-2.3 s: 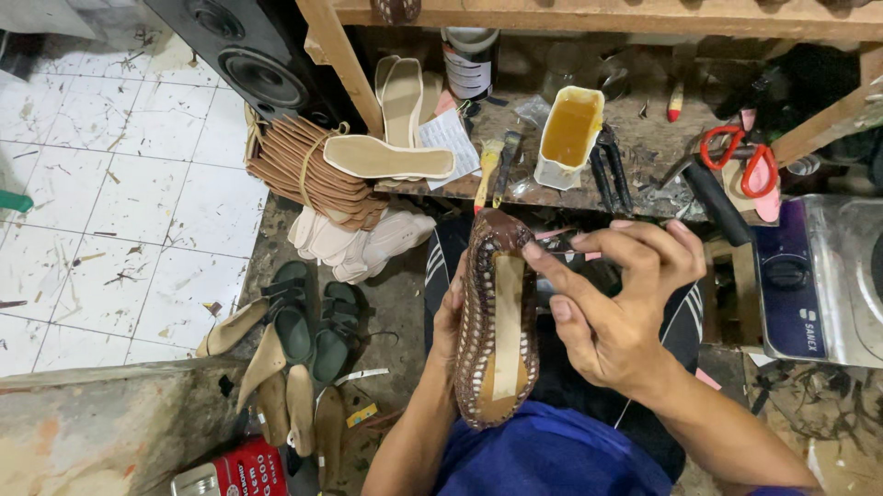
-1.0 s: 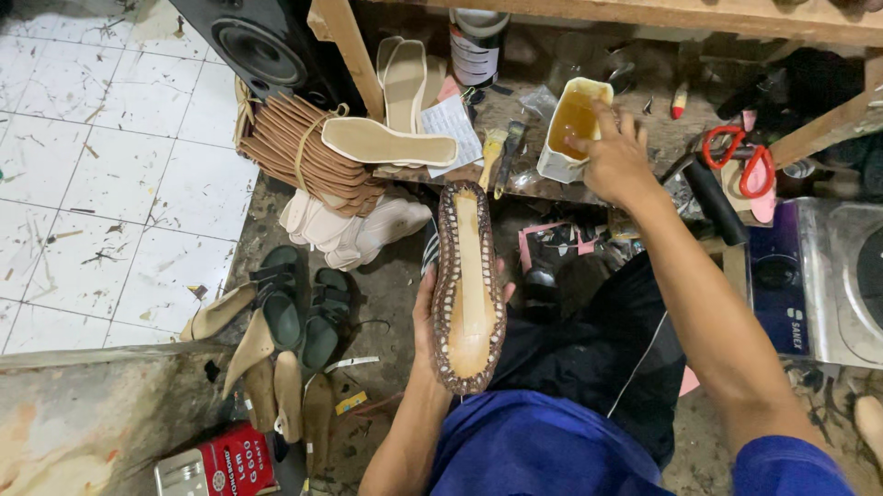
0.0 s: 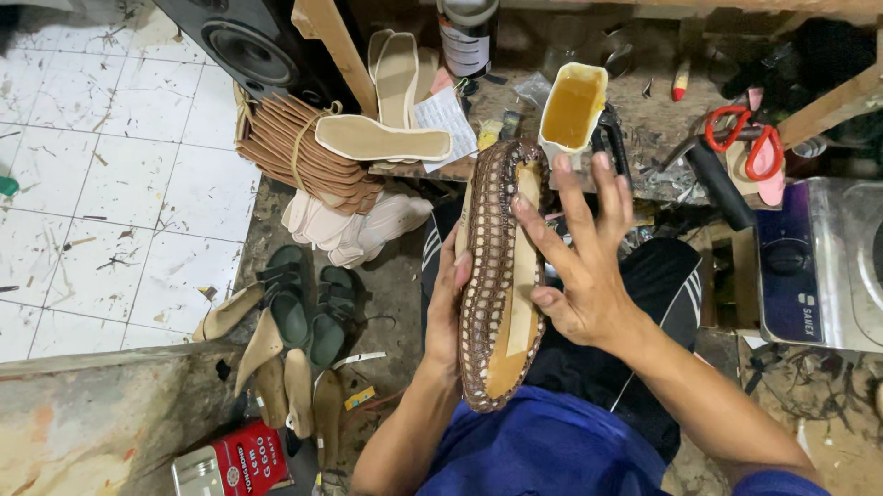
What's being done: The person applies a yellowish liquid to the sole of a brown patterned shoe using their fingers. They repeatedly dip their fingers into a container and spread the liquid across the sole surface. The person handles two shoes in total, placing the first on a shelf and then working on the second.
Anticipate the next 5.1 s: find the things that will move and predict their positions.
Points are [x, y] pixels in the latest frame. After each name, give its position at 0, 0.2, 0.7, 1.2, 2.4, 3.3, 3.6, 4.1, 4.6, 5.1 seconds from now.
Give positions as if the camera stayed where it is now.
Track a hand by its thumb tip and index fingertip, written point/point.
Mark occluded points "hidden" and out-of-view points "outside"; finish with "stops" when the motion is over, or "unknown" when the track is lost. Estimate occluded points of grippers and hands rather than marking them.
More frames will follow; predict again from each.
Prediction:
brown woven shoe: [502, 273] [502, 274] [505, 276] [502, 272] [502, 269] [475, 264] [482, 259] [499, 248] stops
left hand: [462, 253]/[477, 209] [462, 256]/[474, 212] [468, 261]/[478, 212] [465, 260]/[473, 210] [462, 254]/[472, 208] [423, 265]/[445, 218] [435, 264]/[451, 209] [458, 269]/[463, 200] [461, 270]/[470, 200] [465, 268]/[469, 199]
right hand: [546, 291]/[514, 208] [549, 282]/[522, 212] [545, 266]/[523, 202] [545, 292]/[525, 238] [535, 325]/[512, 278] [591, 148]/[568, 120] [589, 174]/[572, 163] [543, 308]/[512, 247] [545, 322]/[515, 266] [535, 337]/[508, 288]

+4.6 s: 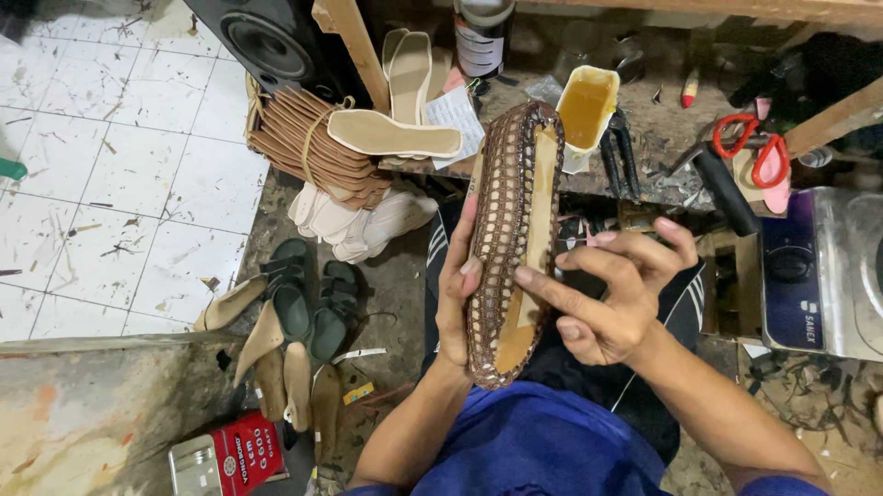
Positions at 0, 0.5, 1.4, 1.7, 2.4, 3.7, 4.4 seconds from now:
brown woven shoe: [513, 245] [512, 246] [495, 259] [488, 254] [503, 238] [518, 248] [516, 247]
left hand: [470, 263]/[480, 196] [474, 262]/[479, 195] [446, 265]/[468, 212] [446, 259]/[461, 209] [477, 263]/[470, 194] [477, 254]/[490, 201] [482, 257]/[488, 200]
right hand: [552, 316]/[523, 261] [541, 331]/[515, 283] [592, 153]/[574, 114] [597, 148]/[585, 136] [545, 305]/[517, 252] [540, 347]/[513, 300] [542, 325]/[516, 289]

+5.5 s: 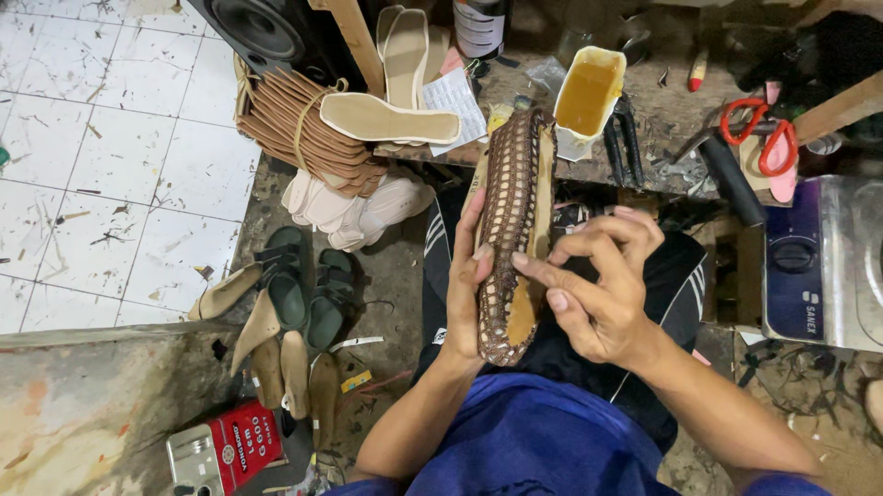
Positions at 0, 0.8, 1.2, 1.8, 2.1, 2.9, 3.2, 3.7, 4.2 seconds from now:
brown woven shoe: [513, 237] [510, 236] [480, 243] [511, 220] [514, 219] [518, 224] stops
left hand: [485, 254]/[485, 189] [526, 306]/[457, 206] [515, 298]/[430, 244] [543, 282]/[485, 244] [547, 291]/[495, 249] [549, 286]/[497, 243] [553, 288]/[499, 241] [551, 287]/[504, 235] [551, 287]/[505, 232]
right hand: [551, 281]/[526, 247] [601, 189]/[591, 142] [609, 137]/[579, 103] [564, 259]/[539, 205] [576, 320]/[523, 234] [572, 300]/[532, 243] [579, 303]/[533, 252] [589, 306]/[533, 259] [587, 309]/[534, 263]

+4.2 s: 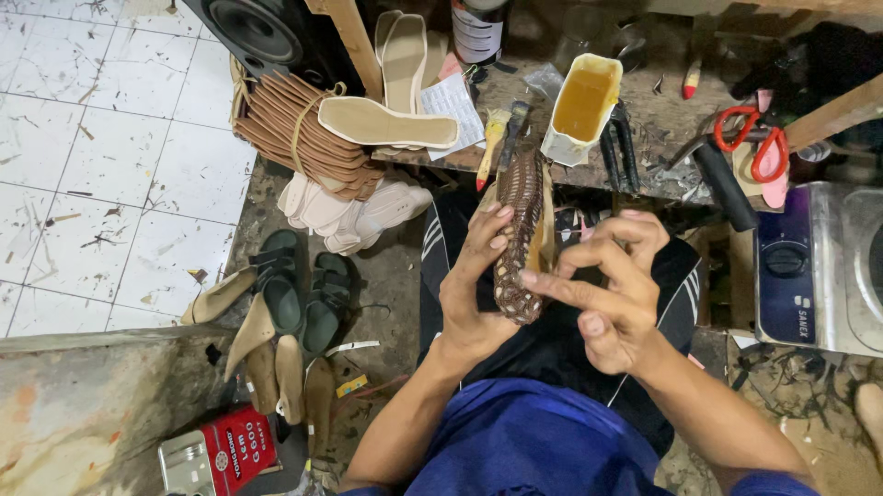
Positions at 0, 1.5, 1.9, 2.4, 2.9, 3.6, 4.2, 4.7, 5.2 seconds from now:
brown woven shoe: [521, 231] [532, 252] [535, 264] [528, 274] [530, 277] [487, 292] [514, 292] [510, 291] [518, 277]
left hand: [549, 291]/[504, 237] [559, 307]/[510, 232] [558, 318]/[515, 233] [559, 330]/[524, 232] [556, 333]/[527, 233] [414, 256]/[480, 228] [462, 267]/[492, 214] [462, 271]/[482, 214] [497, 282]/[491, 212]
right hand: [586, 313]/[533, 268] [560, 314]/[533, 270] [559, 318]/[530, 274] [557, 314]/[533, 274] [552, 315]/[532, 274] [598, 141]/[571, 113] [610, 144]/[584, 112] [611, 157]/[589, 150] [566, 297]/[531, 212]

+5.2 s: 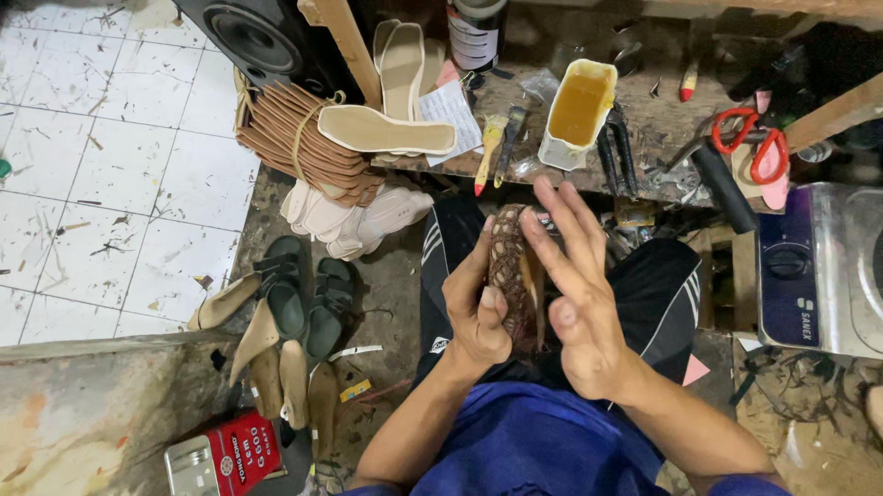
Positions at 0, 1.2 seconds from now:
right hand: [558, 302]/[524, 217] [539, 288]/[528, 233]

